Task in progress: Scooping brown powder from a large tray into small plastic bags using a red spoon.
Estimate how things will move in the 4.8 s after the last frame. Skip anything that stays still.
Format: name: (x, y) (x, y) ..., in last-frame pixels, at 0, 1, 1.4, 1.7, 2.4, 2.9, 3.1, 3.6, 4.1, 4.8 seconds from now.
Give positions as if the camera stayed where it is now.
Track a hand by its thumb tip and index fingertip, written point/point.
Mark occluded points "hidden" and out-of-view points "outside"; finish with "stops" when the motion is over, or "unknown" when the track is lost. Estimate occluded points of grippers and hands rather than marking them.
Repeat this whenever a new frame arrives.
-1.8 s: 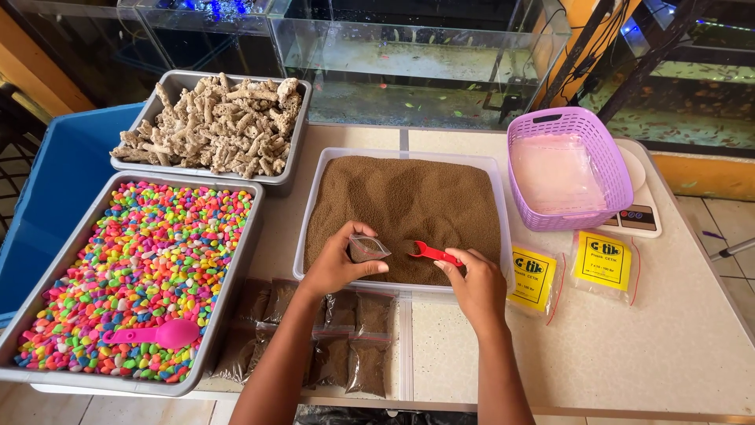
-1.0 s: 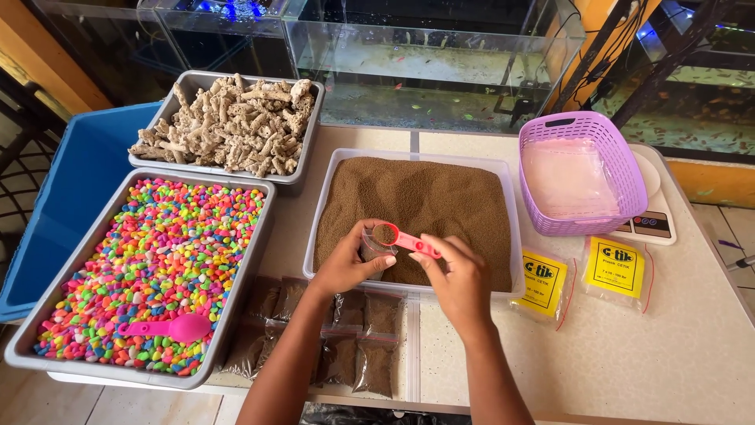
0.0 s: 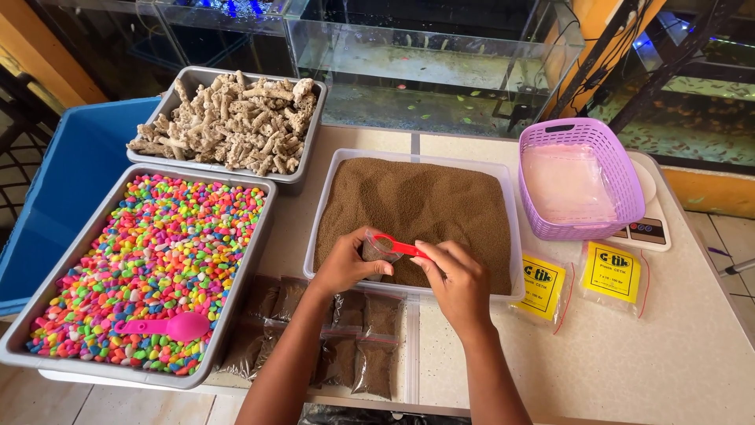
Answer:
red plastic spoon: (399, 247) (467, 262) hidden hidden hidden (459, 264) stops
small zip bag of brown powder: (377, 249) (392, 243) (415, 253) (421, 259) (423, 263) stops
left hand: (397, 271)/(390, 242) (416, 266)/(407, 239) (436, 280)/(429, 246) (428, 260)/(432, 244) (427, 255)/(427, 254) (428, 258)/(428, 256) stops
right hand: (417, 257)/(417, 244) (469, 267)/(480, 249) (431, 255)/(429, 248) (440, 250)/(436, 249) (433, 258)/(433, 254) (433, 260)/(435, 258) (435, 260)/(437, 260) (437, 261)/(438, 263) (436, 264)/(436, 264) (435, 262)/(433, 257)

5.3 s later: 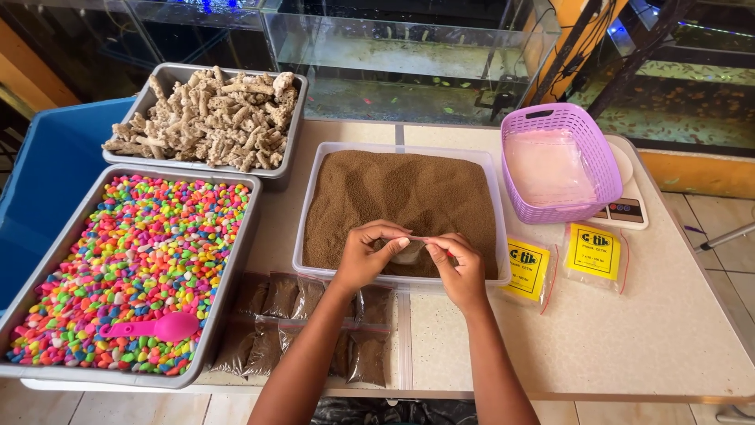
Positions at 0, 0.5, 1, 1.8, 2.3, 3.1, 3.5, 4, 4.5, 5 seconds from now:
small zip bag of brown powder: (409, 249) (410, 254) (410, 254) (412, 253) (414, 253) (411, 256) (416, 253) (420, 234) (412, 225) (417, 228)
left hand: (409, 239)/(409, 236) (414, 245)/(414, 243) (414, 246)/(414, 246) (416, 251)/(414, 239) (413, 249)/(413, 245) (413, 249)/(415, 246) (421, 272)/(420, 229) (423, 261)/(417, 226) (412, 240)/(409, 207) (405, 232)/(412, 216)
right hand: (431, 244)/(424, 241) (421, 245)/(418, 241) (420, 245)/(418, 246) (428, 242)/(425, 242) (426, 243)/(425, 242) (423, 250)/(421, 246) (435, 246)/(430, 247) (421, 252)/(434, 220) (416, 256)/(436, 216) (420, 250)/(438, 217)

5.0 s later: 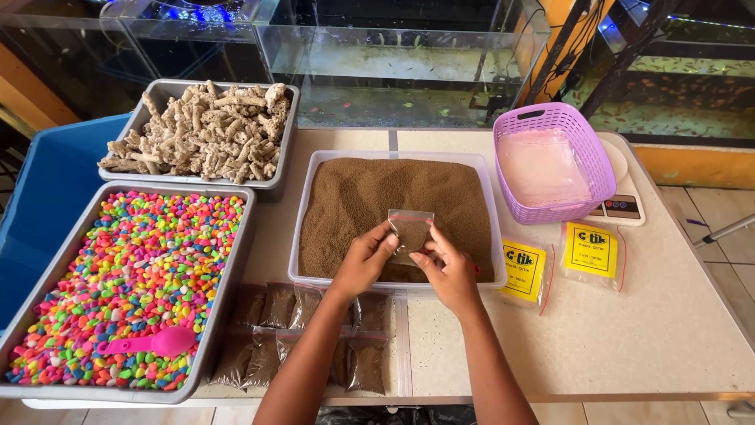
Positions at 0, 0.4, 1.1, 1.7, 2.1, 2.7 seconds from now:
small zip bag of brown powder: (409, 234) (403, 238) (343, 241) (268, 306) (249, 303) (249, 302)
left hand: (397, 239)/(404, 222) (400, 234)/(403, 240) (330, 245)/(317, 218) (282, 299)/(247, 284) (260, 317)/(264, 296) (264, 302)/(260, 291)
right hand: (414, 256)/(430, 222) (416, 257)/(428, 224) (412, 256)/(419, 227) (409, 255)/(417, 230) (408, 258)/(415, 234) (410, 258)/(413, 236)

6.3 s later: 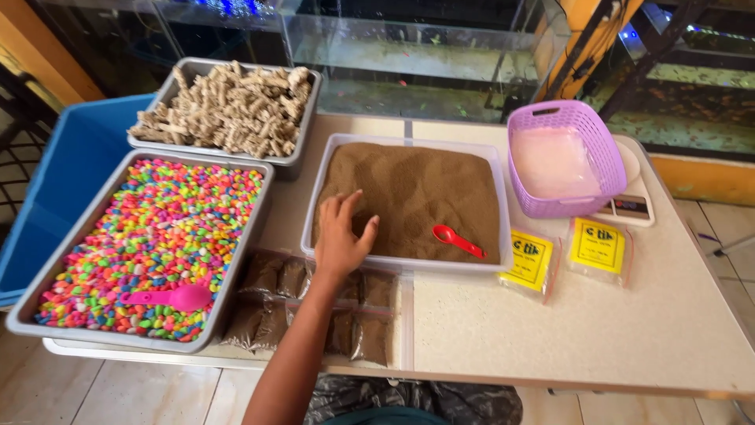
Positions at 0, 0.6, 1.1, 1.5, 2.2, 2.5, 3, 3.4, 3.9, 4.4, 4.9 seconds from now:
empty clear zip bag: hidden hidden hidden (547, 280) (551, 279) (600, 274) (440, 216) (415, 218) (409, 232) (412, 227) (426, 225)
left hand: (374, 218)/(360, 192) (374, 219)/(361, 197) (373, 220)/(361, 198) (373, 219)/(362, 198) (373, 220)/(362, 200) (374, 222)/(363, 200) (401, 217)/(396, 195) (409, 219)/(411, 213) (399, 220)/(401, 218) (406, 223)/(408, 217) (412, 239)/(418, 233)
right hand: outside/(722, 325) (550, 272)/(553, 262) (557, 274)/(566, 255) (546, 276)/(550, 263) (563, 274)/(569, 268) (596, 273)/(603, 270) (458, 222)/(459, 216) (436, 215)/(433, 210) (419, 231)/(432, 230) (416, 235)/(423, 233) (417, 233)/(423, 238)

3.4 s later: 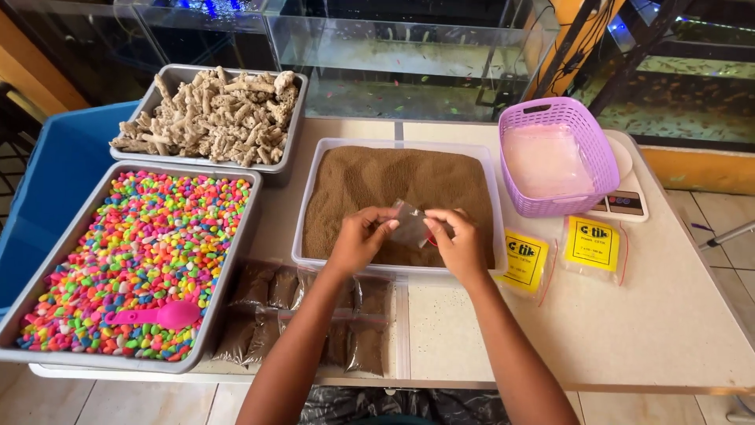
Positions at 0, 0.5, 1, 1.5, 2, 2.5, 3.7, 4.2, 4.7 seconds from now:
empty clear zip bag: (407, 226) (402, 240) (405, 235) (419, 233) (414, 228) (407, 230) (399, 233) (392, 223) (390, 221)
left hand: (402, 227)/(403, 221) (392, 228)/(394, 226) (398, 232)/(400, 225) (405, 248)/(410, 241) (406, 258)/(408, 252) (405, 256)/(407, 248) (402, 251)/(394, 255) (403, 244)/(395, 247) (410, 250)/(405, 249)
right hand: (428, 222)/(426, 217) (412, 239)/(425, 238) (409, 243)/(416, 241) (410, 241)/(416, 246) (402, 250)/(416, 254) (407, 246)/(415, 252) (418, 245)/(421, 249) (422, 238)/(424, 234) (414, 245)/(407, 240)

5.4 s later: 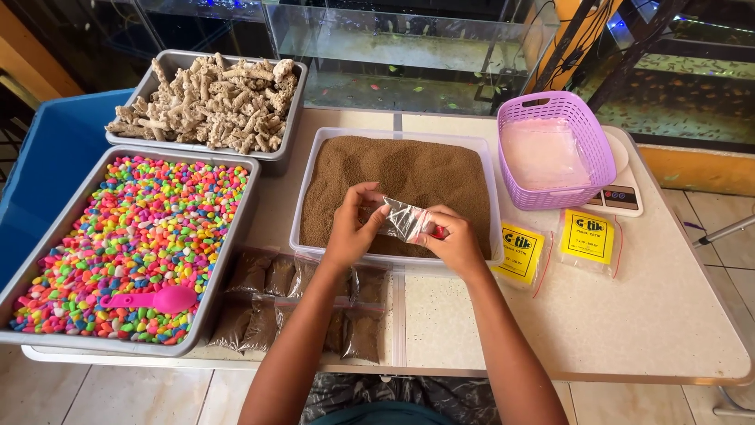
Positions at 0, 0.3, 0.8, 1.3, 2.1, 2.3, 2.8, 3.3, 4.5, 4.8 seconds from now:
empty clear zip bag: (402, 220) (399, 219) (405, 212) (402, 204) (399, 207) stops
left hand: (389, 210)/(376, 185) (382, 211)/(373, 185) (386, 215)/(375, 182) (379, 206)/(374, 181) (375, 205)/(365, 185) (374, 204)/(365, 184) (393, 220)/(382, 181) (390, 223)/(377, 177) (396, 236)/(380, 178) (392, 230)/(375, 175)

